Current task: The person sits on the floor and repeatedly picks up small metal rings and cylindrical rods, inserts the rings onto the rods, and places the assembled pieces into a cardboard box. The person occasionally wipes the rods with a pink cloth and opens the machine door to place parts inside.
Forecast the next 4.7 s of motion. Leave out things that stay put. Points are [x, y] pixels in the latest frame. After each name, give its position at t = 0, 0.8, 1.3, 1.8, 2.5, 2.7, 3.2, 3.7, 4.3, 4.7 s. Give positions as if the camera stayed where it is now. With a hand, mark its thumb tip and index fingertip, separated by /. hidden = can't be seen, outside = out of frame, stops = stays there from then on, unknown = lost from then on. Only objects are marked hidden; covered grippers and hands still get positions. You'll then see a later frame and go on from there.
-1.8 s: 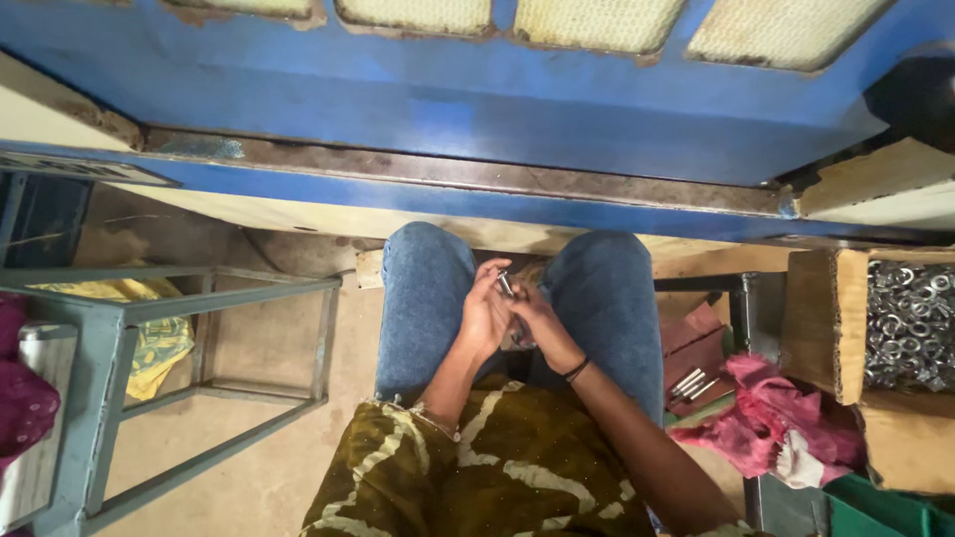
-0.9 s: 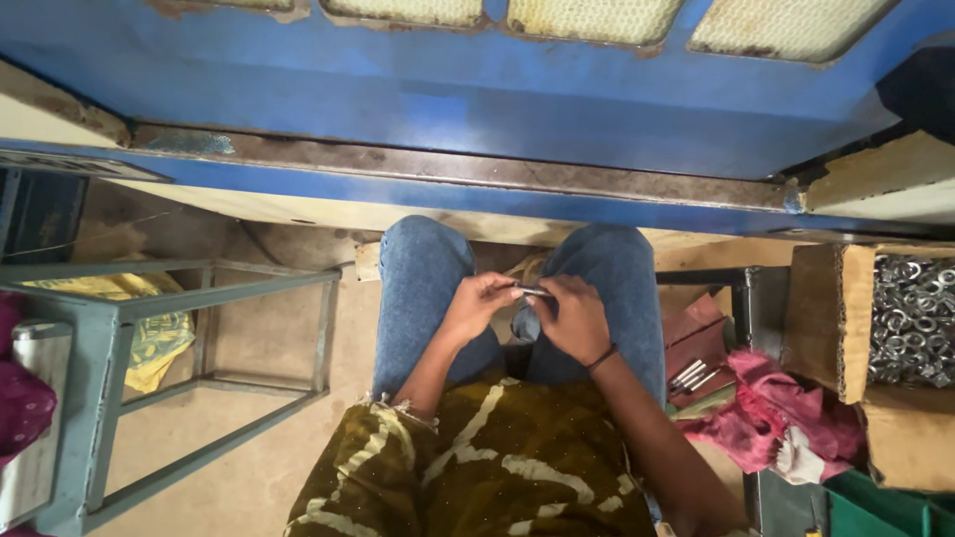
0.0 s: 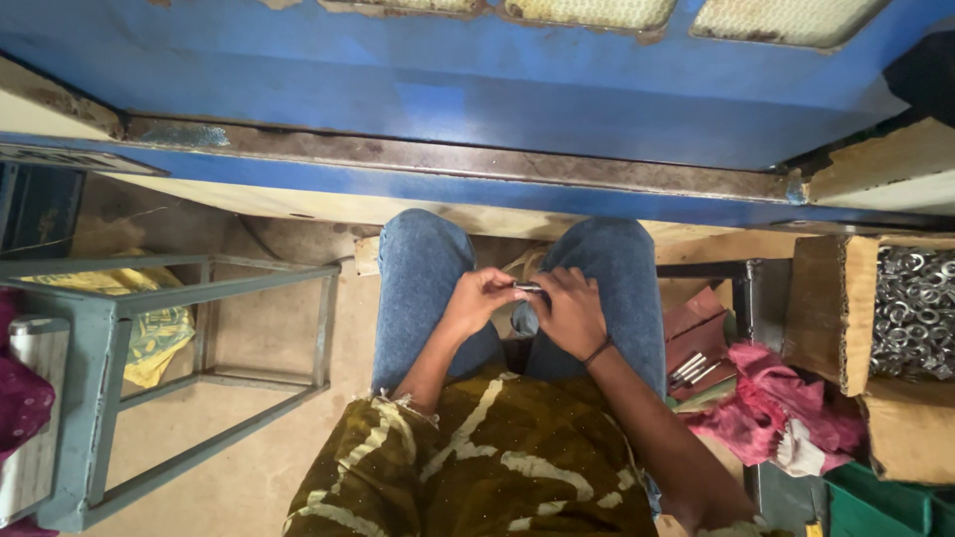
short steel rod: [528, 288] [530, 289] [533, 289] [530, 286] [531, 289] [531, 287] [537, 285] [538, 283] [562, 258] [536, 272]
small metal ring: hidden hidden [520, 288] [515, 285] [520, 288] [518, 285] [520, 281] [518, 283] [507, 264] [511, 267]
left hand: [519, 295]/[514, 287] [518, 294]/[518, 285] [522, 290]/[519, 288] [517, 292]/[518, 279] [519, 293]/[521, 282] [521, 291]/[522, 279] [511, 277]/[525, 277] [510, 275]/[519, 276] [501, 265]/[508, 257] [507, 268]/[514, 258]
right hand: [530, 297]/[535, 283] [533, 295]/[534, 284] [534, 295]/[534, 283] [535, 294]/[534, 282] [534, 296]/[534, 285] [533, 295]/[533, 282] [533, 291]/[536, 275] [530, 288]/[538, 283] [552, 262]/[563, 257] [531, 280]/[540, 271]

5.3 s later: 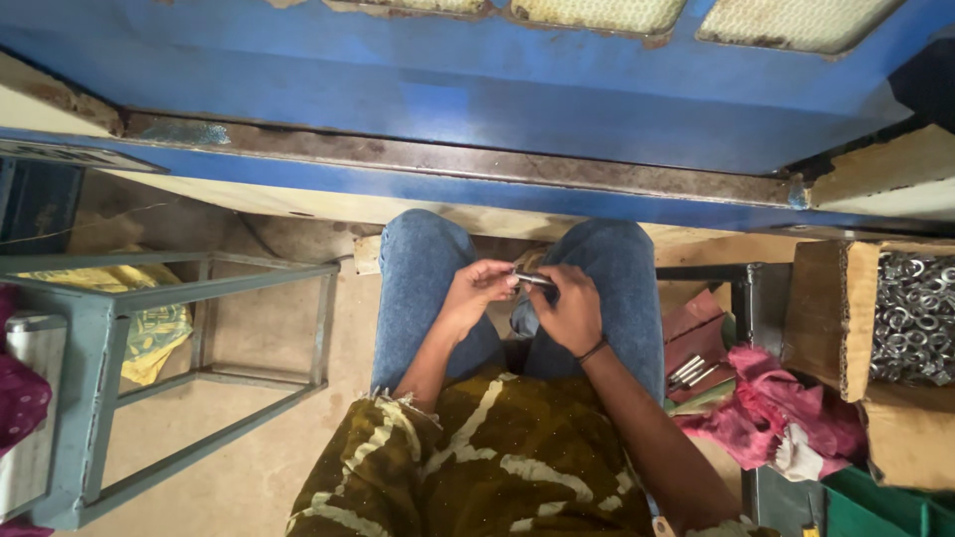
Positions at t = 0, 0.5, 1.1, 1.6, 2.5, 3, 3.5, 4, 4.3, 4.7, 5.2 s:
short steel rod: [534, 279] [533, 278] [526, 282] [536, 282] [542, 292] [564, 290] [761, 446] outside [841, 472] [675, 383] [657, 389]
left hand: [511, 281]/[513, 269] [511, 285]/[514, 270] [516, 294]/[518, 283] [506, 278]/[517, 272] [506, 276]/[511, 273] [512, 271]/[515, 280] [742, 380]/[750, 378] [867, 525]/[879, 523] [867, 473]/[881, 465] [701, 343]/[693, 365] [678, 346]/[690, 371]
right hand: [530, 287]/[537, 275] [533, 288]/[535, 275] [528, 293]/[529, 277] [528, 287]/[534, 271] [522, 293]/[531, 281] [553, 290]/[561, 282] [742, 419]/[751, 419] outside [815, 494]/[845, 467] [949, 489]/outside [904, 361]/[893, 348]

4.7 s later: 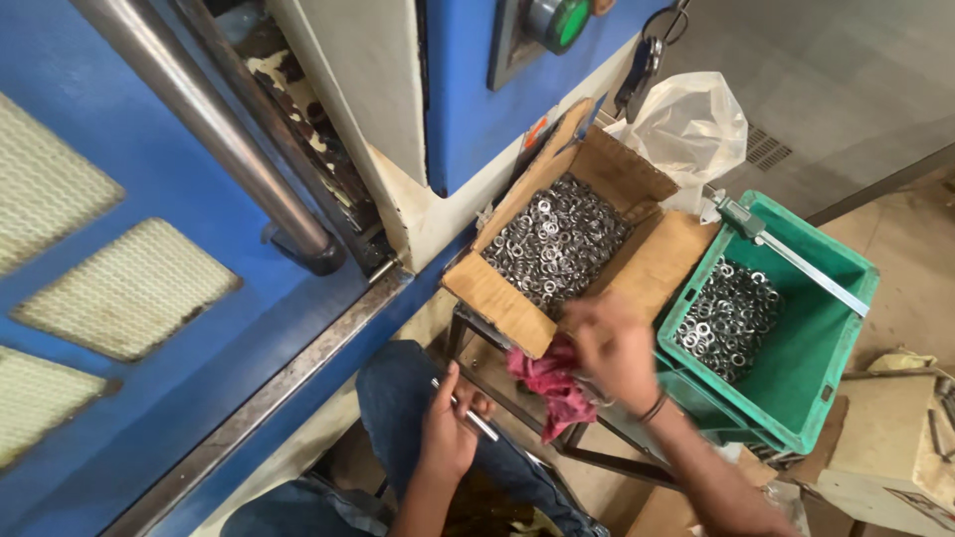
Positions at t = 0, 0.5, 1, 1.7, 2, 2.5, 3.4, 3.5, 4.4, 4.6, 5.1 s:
short steel rod: [466, 410] [479, 415] [477, 411] [474, 414] [472, 421] [468, 422] [458, 421] [466, 420] [391, 438] [390, 443] [404, 406]
small metal ring: hidden hidden hidden hidden hidden [463, 369] [470, 373] [464, 373] [414, 395] [402, 400] [432, 366]
left hand: [451, 370]/[462, 387] [459, 376]/[484, 379] [457, 375]/[483, 382] [452, 377]/[480, 384] [464, 382]/[480, 389] [460, 381]/[475, 385] [444, 379]/[462, 382] [447, 375]/[462, 375] [393, 402]/[402, 407] [376, 408]/[389, 407] [393, 386]/[398, 381]
right hand: [586, 324]/[570, 305] [565, 240]/[556, 238] [565, 244]/[564, 240] [563, 236]/[561, 233] [544, 288]/[536, 276] [480, 374]/[458, 355] [479, 379]/[473, 363] [480, 375]/[472, 360] [420, 402]/[413, 396] [421, 394]/[410, 391] [461, 348]/[444, 357]

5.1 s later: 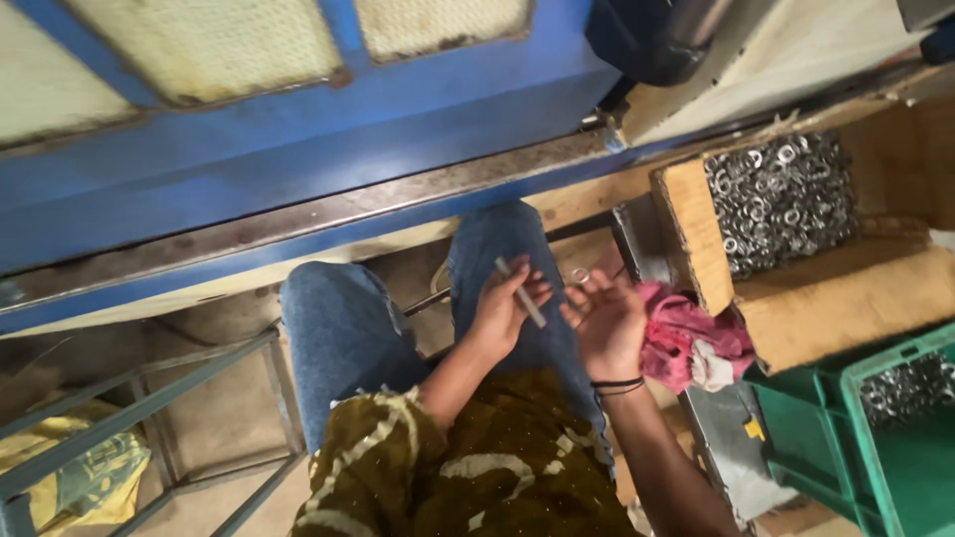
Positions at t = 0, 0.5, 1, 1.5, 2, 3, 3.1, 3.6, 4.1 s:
short steel rod: [521, 292] [546, 305] [546, 302] [549, 299] [535, 290] [495, 316] [475, 322] [473, 337] [488, 327]
small metal ring: [580, 276] [604, 283] [593, 292] [600, 288] [612, 295] [542, 289] [522, 287] [518, 290] [550, 273]
left hand: [523, 268]/[528, 265] [536, 261]/[562, 271] [549, 264]/[558, 277] [550, 265]/[565, 275] [524, 251]/[551, 261] [484, 271]/[502, 288] [466, 274]/[487, 289] [484, 281]/[484, 311] [470, 247]/[481, 291]
right hand: [623, 279]/[598, 276] [634, 285]/[616, 280] [613, 291]/[604, 278] [617, 294]/[612, 279] [635, 305]/[625, 288] [581, 286]/[554, 281] [561, 284]/[535, 278] [536, 297]/[531, 279] [570, 282]/[568, 264]

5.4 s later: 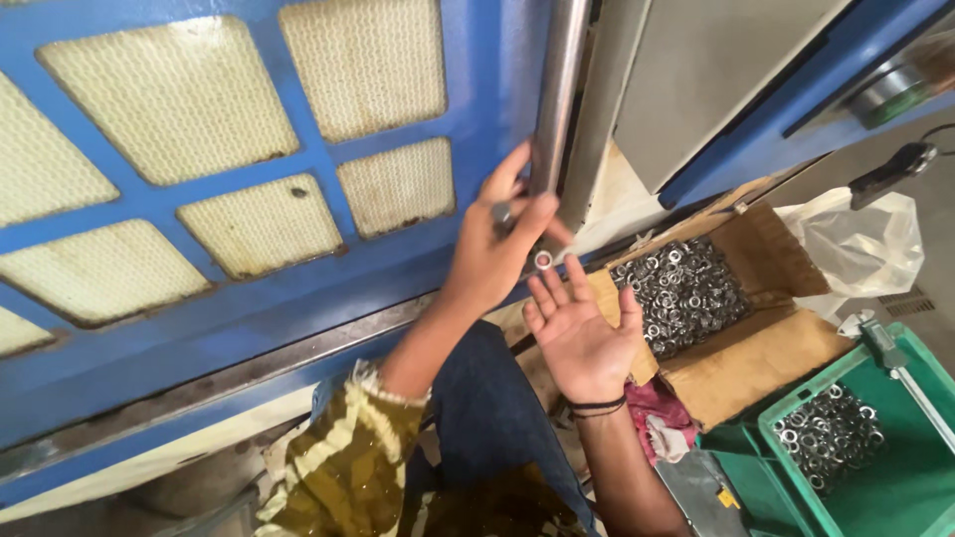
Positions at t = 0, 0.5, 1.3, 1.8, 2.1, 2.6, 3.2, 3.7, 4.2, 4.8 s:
short steel rod: [503, 218] [537, 214] [538, 224] [531, 226] [520, 231] stops
small metal ring: [543, 260] [545, 261] [548, 264] [541, 264] [539, 258] [540, 264] [549, 287] [551, 302] stops
blue sliding machine door with windows: [261, 179] [234, 151] [256, 137] [228, 129] [223, 137] [225, 146] stops
left hand: [546, 202]/[560, 203] [578, 198]/[566, 214] [584, 211]/[567, 228] [573, 212]/[558, 228] [564, 216]/[545, 245] [560, 216]/[546, 232] stops
right hand: [630, 285]/[568, 258] [632, 281]/[574, 254] [621, 286]/[571, 268] [613, 280]/[562, 262] [613, 276]/[563, 258] [607, 281]/[560, 263] [595, 280]/[557, 270] [588, 284]/[560, 283] stops

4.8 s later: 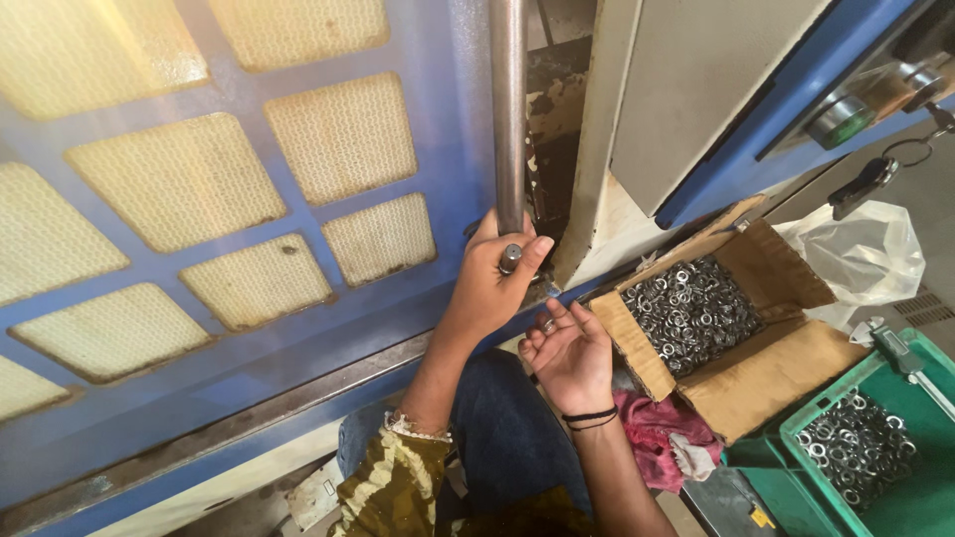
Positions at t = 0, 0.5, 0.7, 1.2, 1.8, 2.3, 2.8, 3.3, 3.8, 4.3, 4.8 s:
short steel rod: [509, 258] [509, 258] [511, 257] [510, 257] [510, 258] [511, 256] [513, 256] [509, 255] [391, 283] [17, 498] outside
small metal ring: [549, 325] [548, 326] [547, 324] [547, 323] [548, 323] [546, 323] [542, 300] [536, 273] [506, 275] [259, 409] [185, 367]
blue sliding machine door with windows: [246, 204] [247, 202] [247, 201] [244, 201] [245, 201] [246, 200] [247, 198] [258, 187] [156, 224] outside outside
left hand: [547, 243]/[539, 251] [547, 242]/[539, 251] [549, 241]/[538, 252] [548, 241]/[539, 250] [548, 240]/[539, 249] [550, 241]/[541, 251] [551, 240]/[543, 246] [544, 235]/[535, 248] [421, 256]/[424, 267] [18, 436]/[69, 418] outside
right hand: [576, 304]/[555, 307] [576, 303]/[554, 307] [576, 303]/[554, 307] [575, 303]/[553, 306] [575, 303]/[553, 305] [573, 304]/[552, 305] [615, 304]/[552, 279] [639, 309]/[567, 267] [605, 297]/[531, 267] [348, 384]/[273, 390] [237, 348]/[196, 346]

